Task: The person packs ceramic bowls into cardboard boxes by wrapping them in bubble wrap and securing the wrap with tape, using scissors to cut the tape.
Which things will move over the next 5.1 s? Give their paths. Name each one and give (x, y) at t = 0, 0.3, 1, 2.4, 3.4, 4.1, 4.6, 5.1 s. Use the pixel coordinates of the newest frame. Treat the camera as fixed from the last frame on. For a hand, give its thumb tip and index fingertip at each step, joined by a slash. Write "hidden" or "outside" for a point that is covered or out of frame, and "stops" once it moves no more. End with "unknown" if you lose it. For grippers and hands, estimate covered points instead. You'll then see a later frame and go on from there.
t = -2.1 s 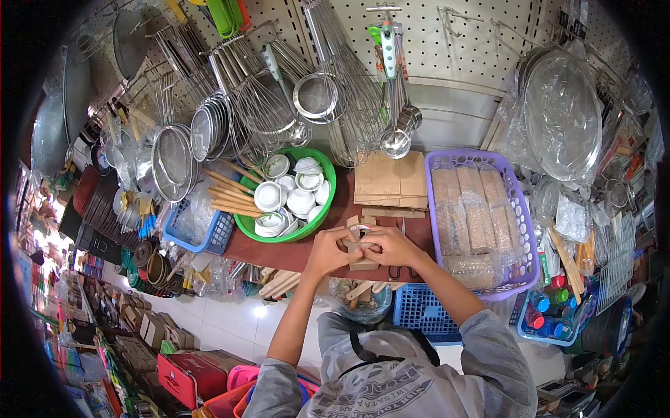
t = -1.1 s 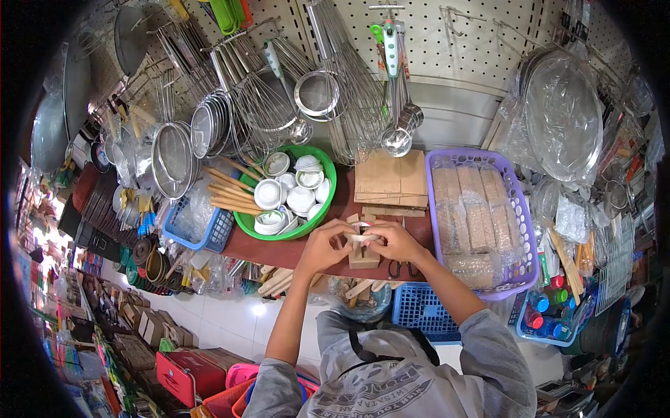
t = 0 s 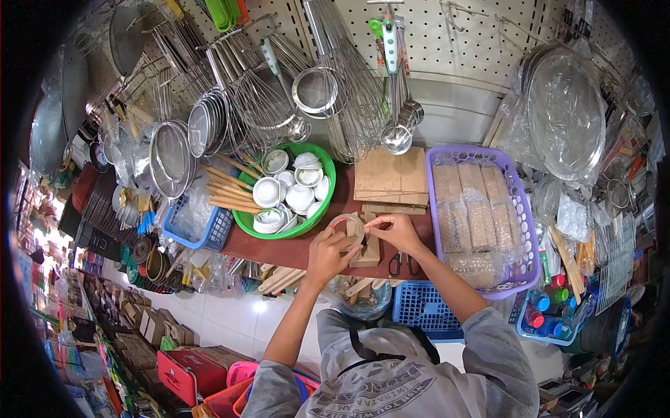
left hand: (359, 248)/(355, 238) (361, 249)/(356, 240) (365, 245)/(358, 238) (356, 248)/(350, 240) (357, 255)/(354, 228) (352, 243)/(344, 225) (358, 252)/(344, 228) (357, 254)/(348, 230)

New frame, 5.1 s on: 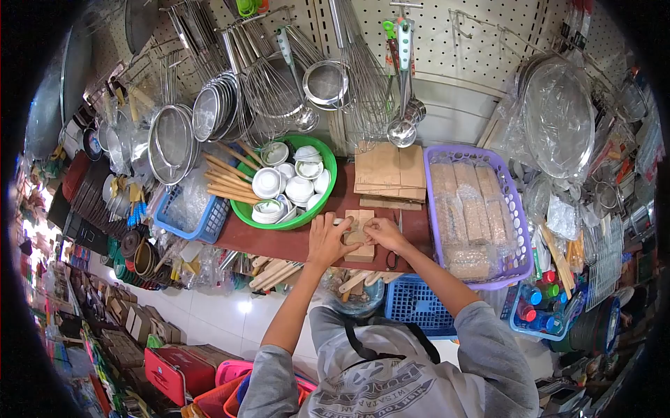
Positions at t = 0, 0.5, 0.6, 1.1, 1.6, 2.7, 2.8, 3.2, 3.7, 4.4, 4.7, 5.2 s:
black-handled scissors: (399, 249) (399, 249) (399, 249) (399, 249) (399, 249) (399, 249) (399, 249) (399, 249) (395, 245) (376, 220) (367, 218) (370, 218)
right hand: (363, 228)/(364, 232) (362, 229)/(365, 232) (362, 229)/(365, 232) (361, 230)/(367, 231) (360, 230)/(368, 232) (363, 231)/(372, 225) (364, 229)/(373, 225) (375, 232)/(382, 227) (386, 262)/(402, 245) (366, 234)/(379, 226) (358, 229)/(375, 220) (358, 230)/(372, 220)

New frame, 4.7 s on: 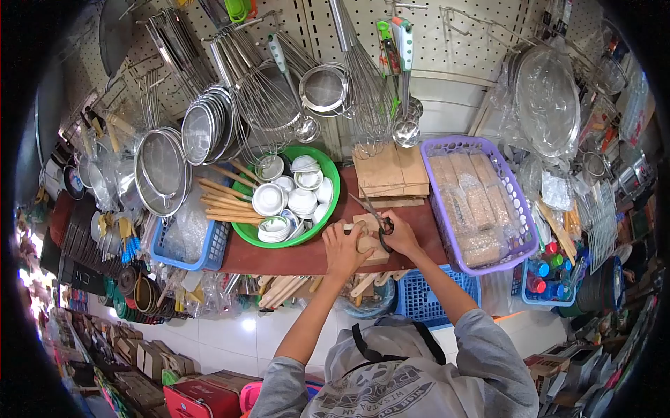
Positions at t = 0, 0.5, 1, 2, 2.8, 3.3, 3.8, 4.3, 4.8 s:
black-handled scissors: (379, 220) (380, 220) (382, 220) (393, 267) (370, 264) (368, 265) (367, 262) (376, 268) (404, 243)
left hand: (372, 250)/(362, 225) (364, 246)/(361, 224) (362, 246)/(357, 226) (358, 246)/(353, 222) (356, 248)/(352, 225) (356, 247)/(352, 226) (357, 247)/(352, 224) (355, 249)/(349, 224) (360, 248)/(350, 232)
right hand: (371, 234)/(385, 221) (370, 234)/(381, 222) (370, 235)/(383, 222) (388, 268)/(393, 287) (364, 263)/(365, 278) (359, 262)/(361, 276) (359, 263)/(364, 275) (365, 268)/(371, 283) (395, 254)/(412, 256)

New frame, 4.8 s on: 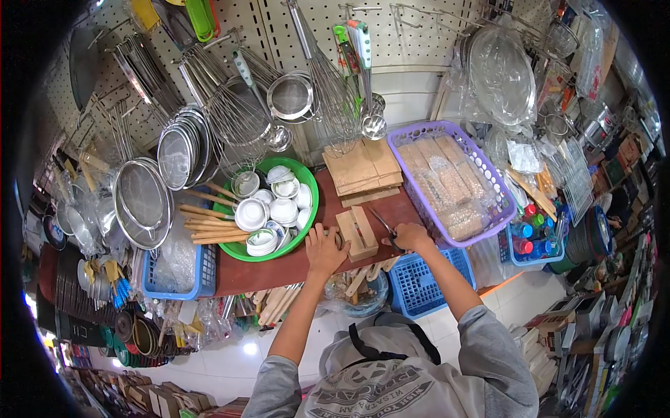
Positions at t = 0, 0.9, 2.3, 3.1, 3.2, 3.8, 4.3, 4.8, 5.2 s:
roll of clear tape: (332, 238) (329, 238) (321, 230) stops
left hand: (349, 243)/(336, 231) (350, 244)/(333, 219) (355, 231)/(341, 222) (352, 228)/(342, 223) (352, 229)/(342, 222) (352, 231)/(341, 222) (345, 233)/(336, 217) (336, 250)/(327, 235) (265, 289)/(252, 280)
right hand: (383, 243)/(399, 242) (384, 241)/(389, 226) (359, 226)/(366, 215) (356, 228)/(363, 215) (357, 228)/(362, 216) (356, 226)/(364, 214) (353, 225)/(360, 212) (351, 228)/(351, 225) (283, 274)/(275, 272)

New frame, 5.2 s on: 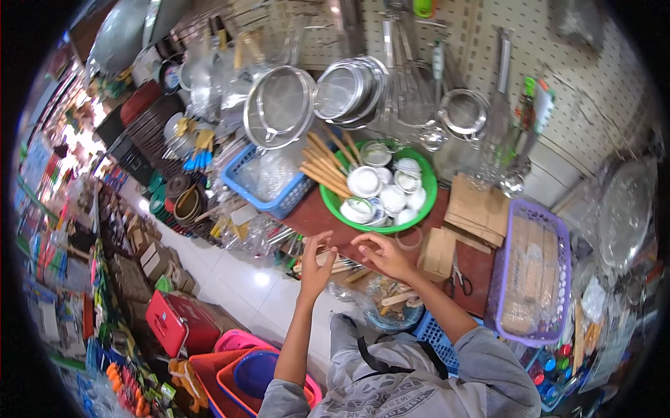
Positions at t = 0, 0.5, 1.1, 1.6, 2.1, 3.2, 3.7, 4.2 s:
sheet of bubble wrap: hidden hidden (264, 166) (271, 171) (267, 172) (257, 190) (264, 188) (305, 219)
left hand: (336, 248)/(331, 234) (268, 215)/(263, 202) (268, 180)/(267, 167) (274, 175)/(272, 169) (254, 163)/(260, 164) (251, 196)/(256, 188) (255, 213)/(252, 198) (284, 224)/(289, 224)
right hand: (361, 248)/(355, 242) (281, 208)/(275, 196) (280, 186)/(279, 172) (279, 185)/(290, 172) (279, 184)/(292, 175) (259, 204)/(269, 195) (267, 216)/(278, 214) (324, 254)/(325, 238)

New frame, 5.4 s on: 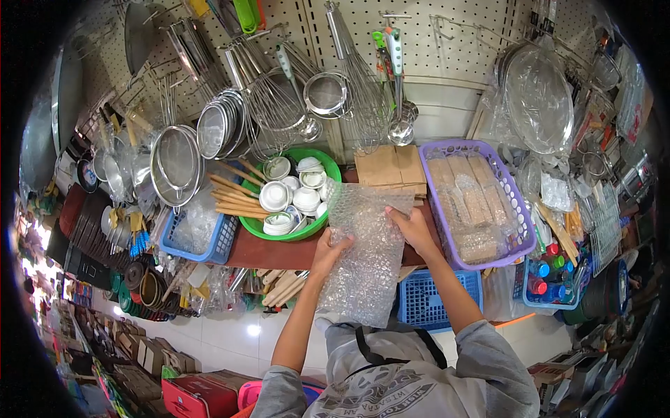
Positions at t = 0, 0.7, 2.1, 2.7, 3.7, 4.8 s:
small brown cardboard box: hidden hidden (386, 224) (422, 216) (376, 248) (366, 255)
sheet of bubble wrap: (364, 251) (361, 231) (360, 251) (372, 232) (368, 218) (357, 226)
left hand: (343, 232)/(345, 228) (360, 235)/(351, 226) (344, 237)/(346, 231) (357, 225)/(358, 224) (343, 255)/(339, 235) (344, 276)/(339, 258)
right hand: (388, 211)/(386, 209) (372, 234)/(380, 217) (387, 230)/(398, 209) (432, 225)/(426, 197) (382, 253)/(372, 237) (372, 258)/(355, 242)

